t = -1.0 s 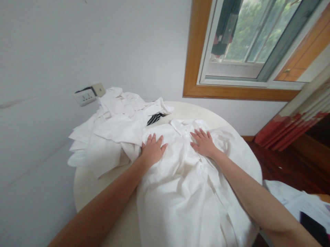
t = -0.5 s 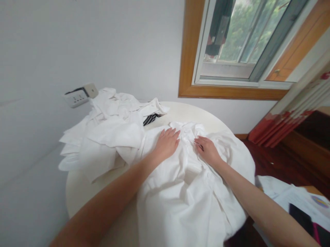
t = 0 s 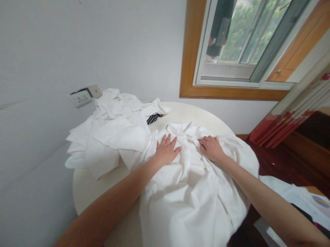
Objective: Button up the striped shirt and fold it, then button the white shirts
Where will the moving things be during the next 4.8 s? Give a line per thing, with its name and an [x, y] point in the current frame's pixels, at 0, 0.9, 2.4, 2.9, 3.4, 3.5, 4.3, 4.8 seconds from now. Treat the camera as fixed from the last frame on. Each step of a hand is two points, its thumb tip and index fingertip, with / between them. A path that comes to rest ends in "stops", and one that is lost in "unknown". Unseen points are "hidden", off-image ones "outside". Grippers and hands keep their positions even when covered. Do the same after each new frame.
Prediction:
white button-up shirt: [193, 182] [188, 182] [188, 178] [187, 180] [189, 180] [190, 181] [192, 180] [193, 180]
left hand: [180, 147]/[176, 137] [179, 136]/[180, 129] [174, 132]/[172, 131] [177, 134]/[177, 132] [172, 132]/[174, 127] [171, 133]/[173, 131] [180, 137]/[179, 133] [181, 138]/[181, 134]
right hand: [202, 145]/[198, 142] [190, 137]/[188, 133] unknown

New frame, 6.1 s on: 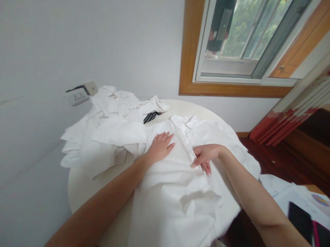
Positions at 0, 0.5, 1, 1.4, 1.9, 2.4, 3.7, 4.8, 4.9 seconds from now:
left hand: [174, 144]/[173, 135] [175, 153]/[175, 141] [174, 153]/[172, 141] [165, 143]/[165, 135] [129, 117]/[127, 116] [177, 137]/[175, 134] [177, 133]/[181, 129] stops
right hand: [194, 167]/[197, 169] [182, 146]/[180, 137] [189, 144]/[185, 136] [183, 149]/[181, 140] [184, 148]/[182, 139] [180, 154]/[178, 144] [186, 133]/[181, 129] [186, 133]/[184, 131] [187, 133]/[184, 131]

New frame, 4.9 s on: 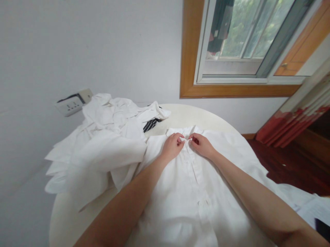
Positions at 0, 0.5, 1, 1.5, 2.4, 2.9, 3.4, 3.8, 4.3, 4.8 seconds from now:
left hand: [183, 142]/[184, 139] [183, 145]/[185, 142] [184, 143]/[186, 144] [186, 144]/[185, 142] [185, 142]/[183, 146] stops

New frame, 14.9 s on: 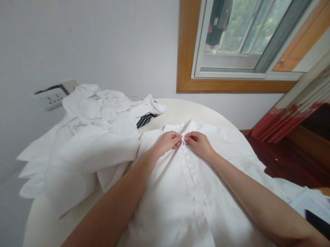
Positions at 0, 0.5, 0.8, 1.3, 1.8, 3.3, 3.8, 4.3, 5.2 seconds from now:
white button-up shirt: [193, 192] [193, 192] [193, 192] [193, 190] [191, 188] [190, 170] [190, 173] [188, 173] [191, 175]
left hand: [181, 137]/[181, 141] [181, 137]/[181, 140] [181, 137]/[182, 140] [182, 138]/[182, 139] [178, 135]/[181, 132] [160, 117]/[162, 113] [179, 139]/[178, 141] [179, 139]/[178, 139] [183, 137]/[182, 141]
right hand: [187, 138]/[185, 141] [186, 138]/[184, 141] [186, 138]/[184, 140] [186, 137]/[184, 141] [186, 137]/[184, 137] [195, 122]/[193, 117] [188, 141]/[186, 141] [188, 140]/[187, 142] [189, 134]/[190, 138]

